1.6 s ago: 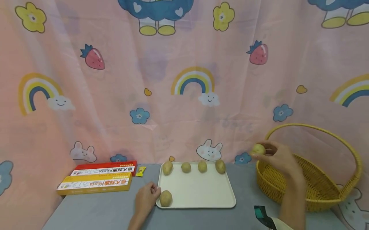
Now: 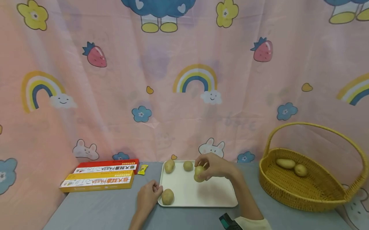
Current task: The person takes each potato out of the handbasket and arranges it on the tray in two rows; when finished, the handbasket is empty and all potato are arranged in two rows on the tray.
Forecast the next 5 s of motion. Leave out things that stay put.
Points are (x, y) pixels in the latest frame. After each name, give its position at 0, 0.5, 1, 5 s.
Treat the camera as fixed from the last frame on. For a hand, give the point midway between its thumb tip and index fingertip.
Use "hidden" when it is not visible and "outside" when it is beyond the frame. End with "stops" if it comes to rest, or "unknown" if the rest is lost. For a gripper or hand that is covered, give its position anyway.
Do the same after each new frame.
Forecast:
oval yellow potato: (199, 173) (192, 191) (190, 197) (189, 196)
long yellow potato: (285, 164) (285, 164) (285, 164) (270, 155)
right hand: (202, 172) (195, 188) (194, 193) (269, 153)

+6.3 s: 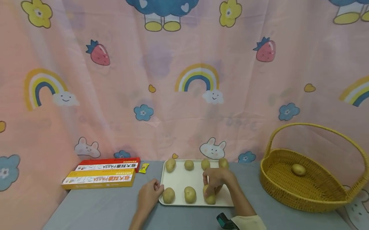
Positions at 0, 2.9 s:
right hand: (211, 190) (276, 160)

